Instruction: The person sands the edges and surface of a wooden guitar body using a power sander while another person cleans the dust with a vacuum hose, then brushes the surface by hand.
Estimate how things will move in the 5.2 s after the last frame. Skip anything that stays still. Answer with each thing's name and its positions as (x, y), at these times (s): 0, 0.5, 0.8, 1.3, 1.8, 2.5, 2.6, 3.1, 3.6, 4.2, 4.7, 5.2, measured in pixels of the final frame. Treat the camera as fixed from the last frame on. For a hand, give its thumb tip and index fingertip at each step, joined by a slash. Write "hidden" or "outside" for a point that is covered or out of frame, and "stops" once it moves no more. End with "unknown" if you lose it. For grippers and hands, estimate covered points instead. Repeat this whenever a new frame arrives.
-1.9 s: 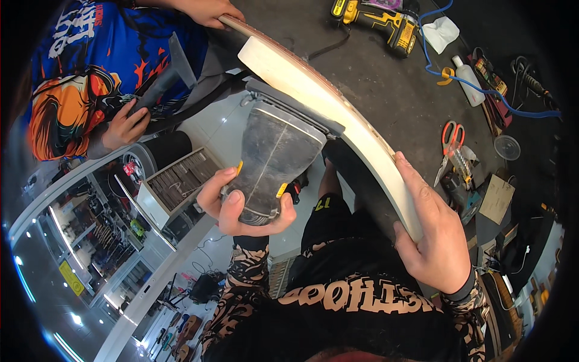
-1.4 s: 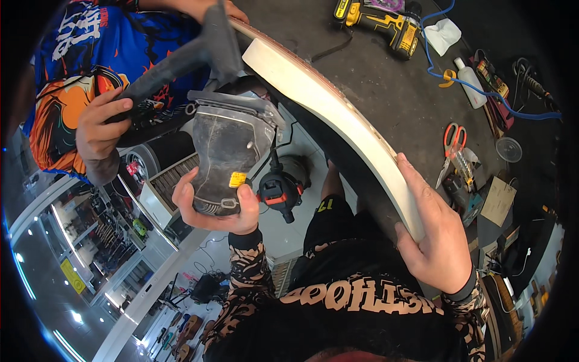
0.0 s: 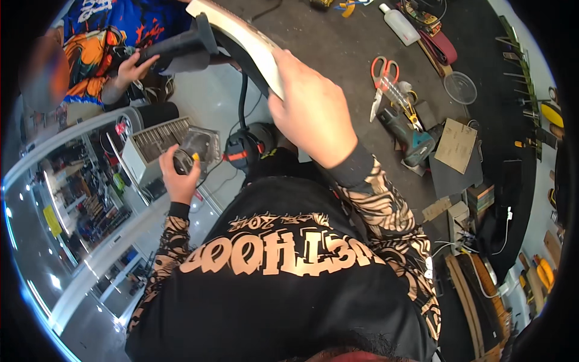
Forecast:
gray power sander: (196, 151) (214, 178) (176, 169) (188, 77) (166, 46) (169, 42) (168, 42) (164, 43) (163, 44) (169, 42) (171, 43) (179, 45)
unfinished wooden guitar: (258, 50) (274, 71) (271, 60) (242, 37) (230, 34) (234, 34) (234, 34) (233, 35) (231, 36) (234, 35) stops
left hand: (193, 161)/(177, 145) (206, 186)/(189, 169) (166, 186)/(138, 168) (184, 99)/(154, 81) (169, 60)/(134, 59) (173, 52)/(138, 52) (172, 52)/(137, 53) (166, 53)/(132, 56) (164, 54)/(131, 56) (173, 53)/(137, 51) (173, 54)/(139, 54) (180, 57)/(144, 53)
right hand: (281, 92)/(282, 60) (289, 101)/(290, 72) (289, 99)/(293, 63) (266, 72)/(265, 44) (252, 67)/(247, 31) (253, 67)/(249, 32) (253, 68)/(248, 32) (253, 70)/(249, 34) (251, 70)/(246, 35) (254, 69)/(249, 34) stops

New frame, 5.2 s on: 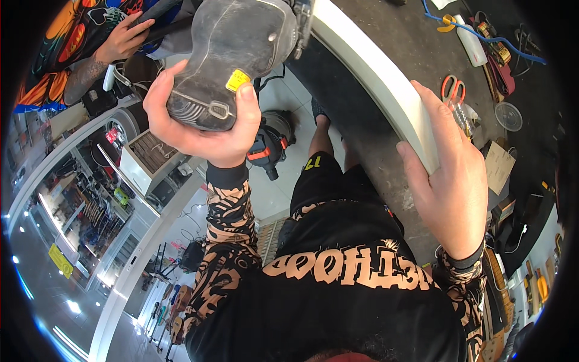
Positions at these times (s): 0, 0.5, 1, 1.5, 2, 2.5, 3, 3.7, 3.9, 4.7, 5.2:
gray power sander: (237, 56) (224, 57) (227, 64) (245, 70) (264, 80) (269, 108) (270, 176) (288, 167) (285, 161) (281, 154) (274, 149)
unfinished wooden guitar: (378, 69) (376, 70) (379, 74) (383, 78) (387, 83) (372, 87) (358, 97) (379, 104) (381, 101) (371, 86) (376, 77)
left hand: (242, 82)/(152, 77) (242, 84)/(153, 75) (239, 87)/(150, 85) (259, 97)/(170, 86) (273, 103)/(193, 88) (265, 151)/(189, 117) (224, 188)/(209, 137) (229, 173)/(229, 123) (230, 167)/(230, 120) (226, 158)/(224, 113) (223, 153)/(221, 108)

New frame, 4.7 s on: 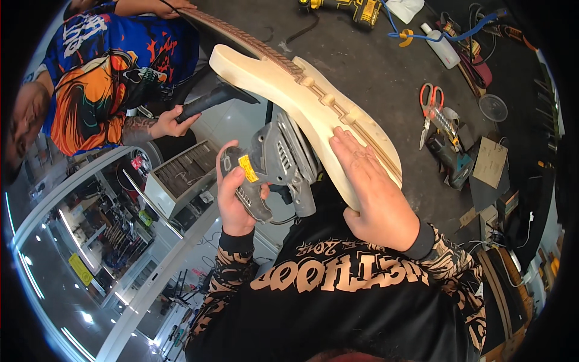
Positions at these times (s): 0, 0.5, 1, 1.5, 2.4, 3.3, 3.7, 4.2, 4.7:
gray power sander: (271, 166) (268, 163) (264, 155) (259, 152) (246, 144) (262, 149) (269, 154) (271, 163) (248, 133)
unfinished wooden guitar: (317, 113) (320, 107) (322, 100) (321, 98) (305, 104) (310, 103) (312, 102) (315, 105) (315, 90)
left hand: (235, 168)/(234, 141) (234, 165)/(232, 137) (230, 156)/(230, 129) (226, 155)/(226, 129) (212, 153)/(208, 130) (225, 152)/(221, 128) (230, 155)/(227, 130) (239, 167)/(232, 137) (256, 167)/(202, 155)

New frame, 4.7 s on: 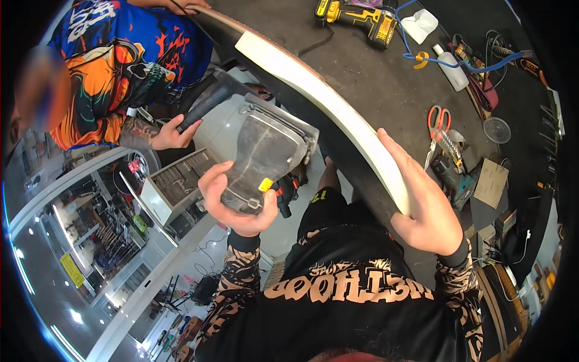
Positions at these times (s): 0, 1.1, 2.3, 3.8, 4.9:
gray power sander: (267, 154) (277, 120) (242, 107) (241, 103) (223, 99)
unfinished wooden guitar: (342, 113) hidden (330, 101) stops
left hand: (272, 189)/(216, 175) (281, 157)/(226, 145) (253, 136)/(194, 133) (245, 132)/(185, 125) (230, 126)/(171, 120)

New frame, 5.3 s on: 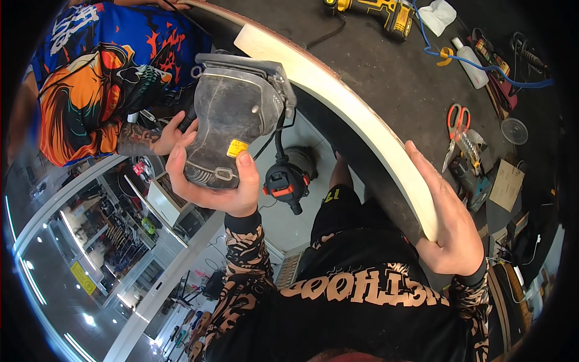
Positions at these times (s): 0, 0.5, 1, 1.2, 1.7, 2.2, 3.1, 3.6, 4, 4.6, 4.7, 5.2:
gray power sander: (235, 119) (250, 128) (268, 136) (276, 138) (303, 239) (273, 313) (247, 315) (260, 303) (292, 285) (309, 266) (309, 264) (315, 258)
unfinished wooden guitar: (357, 110) (358, 114) (360, 118) (364, 119) (376, 161) (384, 229) (369, 225) (369, 218) (381, 202) (387, 171) (393, 169) (400, 162)
left hand: (245, 150)/(173, 149) (263, 161)/(194, 161) (279, 167)/(213, 170) (287, 171)/(223, 170) (310, 260)/(249, 273) (276, 314)/(252, 318) (251, 314)/(231, 315) (263, 303)/(242, 303) (295, 292)/(274, 286) (306, 282)/(281, 271) (305, 281)/(280, 269) (310, 274)/(288, 261)
right hand: (431, 235)/(412, 153) (431, 236)/(411, 155) (432, 239)/(411, 156) (433, 238)/(413, 155) (434, 254)/(425, 183) (421, 260)/(432, 219) (402, 248)/(434, 237) (393, 225)/(380, 195) (406, 214)/(391, 180) (429, 234)/(426, 206) (431, 237)/(431, 210) (431, 240)/(428, 236)

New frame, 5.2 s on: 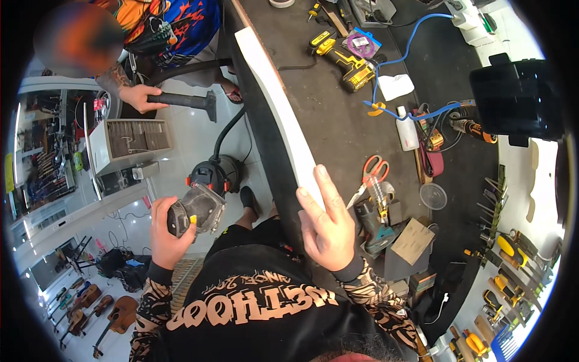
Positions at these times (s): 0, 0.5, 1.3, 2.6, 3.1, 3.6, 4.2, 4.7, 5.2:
gray power sander: (197, 211) (215, 219) (206, 231) (144, 220) (124, 200) (294, 272) (305, 257) (313, 246) (313, 246)
unfinished wooden guitar: (285, 122) (307, 151) (285, 155) (268, 182) (295, 163) (285, 179) (310, 161) (272, 101) (282, 96)
left hand: (187, 227)/(174, 199) (209, 236)/(196, 208) (199, 253)/(182, 229) (113, 240)/(109, 219) (95, 225)/(103, 220) (272, 290)/(298, 280) (316, 285)/(336, 277) (275, 196)/(304, 148) (243, 61)/(257, 29)
right hand: (304, 214)/(295, 189) (316, 227)/(313, 221) (306, 205)/(299, 177) (306, 234)/(325, 219) (312, 222)/(327, 209) (311, 222)/(332, 199) (329, 226)/(342, 209) (307, 215)/(326, 187) (309, 186)/(327, 163)

